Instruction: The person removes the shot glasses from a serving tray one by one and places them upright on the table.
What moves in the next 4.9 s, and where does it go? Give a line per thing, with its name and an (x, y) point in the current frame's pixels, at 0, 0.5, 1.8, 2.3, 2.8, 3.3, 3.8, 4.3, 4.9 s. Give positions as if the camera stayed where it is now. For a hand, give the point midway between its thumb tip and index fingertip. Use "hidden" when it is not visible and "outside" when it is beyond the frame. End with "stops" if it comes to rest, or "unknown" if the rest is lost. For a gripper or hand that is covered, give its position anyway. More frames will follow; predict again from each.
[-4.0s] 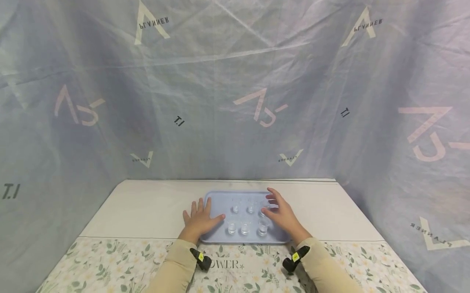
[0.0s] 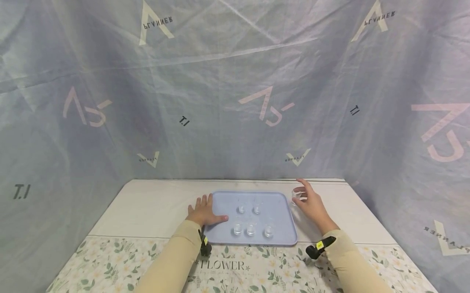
right hand: (296, 190) (298, 191) (297, 195) (295, 190) (288, 188) (281, 191) (276, 202) (270, 214) (269, 219)

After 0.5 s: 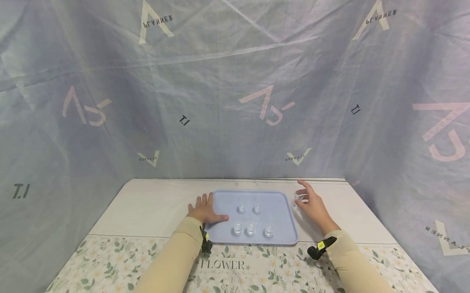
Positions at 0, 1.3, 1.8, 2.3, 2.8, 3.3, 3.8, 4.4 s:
right hand: (298, 191) (297, 195) (296, 189) (289, 188) (281, 190) (277, 202) (271, 213) (269, 218)

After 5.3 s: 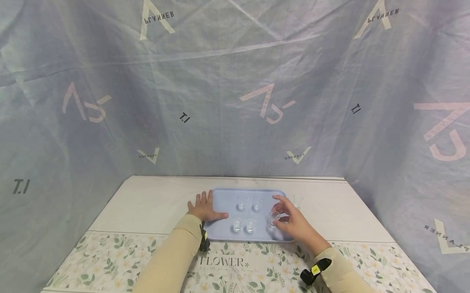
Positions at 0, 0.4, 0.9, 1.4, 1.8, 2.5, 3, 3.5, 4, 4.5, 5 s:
clear shot glass: (272, 222) (278, 221) (284, 219) (290, 220) (294, 219) (300, 218) (306, 217) (309, 213) (311, 209) (310, 205) (309, 203)
right hand: (273, 211) (279, 209) (286, 207) (292, 207) (296, 206) (302, 206) (308, 206) (312, 203) (314, 196) (314, 193) (313, 192)

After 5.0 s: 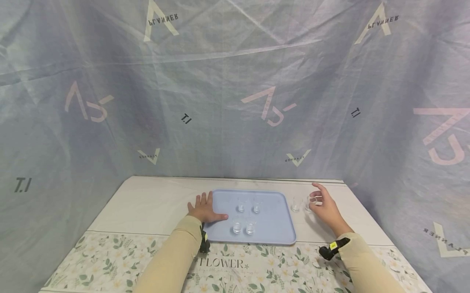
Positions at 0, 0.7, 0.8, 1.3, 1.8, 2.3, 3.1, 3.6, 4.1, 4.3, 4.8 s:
clear shot glass: (256, 207) (256, 207) (256, 207) (256, 207) (256, 207) (256, 207) (256, 207) (257, 205) (259, 204) (261, 204) (272, 206)
right hand: (313, 194) (313, 196) (313, 196) (311, 191) (300, 183) (282, 182) (263, 195) (259, 197) (260, 194) (262, 194) (272, 195)

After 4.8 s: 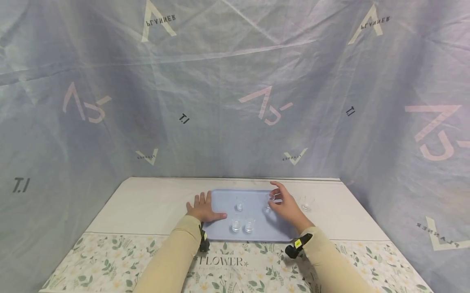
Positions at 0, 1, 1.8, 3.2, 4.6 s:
clear shot glass: (269, 204) (288, 207) (297, 210) (299, 213) hidden
right hand: (270, 193) (290, 195) (299, 197) (300, 203) (293, 192)

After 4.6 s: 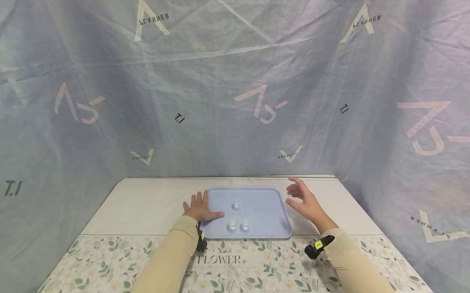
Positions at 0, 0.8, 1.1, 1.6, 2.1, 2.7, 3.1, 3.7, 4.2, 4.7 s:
clear shot glass: (246, 224) (246, 224) (246, 224) (246, 224) (247, 222) (251, 219) (253, 214) (261, 207) (270, 206) (280, 204)
right hand: (289, 190) (266, 197) (260, 203) (250, 211) (247, 211) (251, 207) (253, 203) (260, 197) (270, 194) (281, 192)

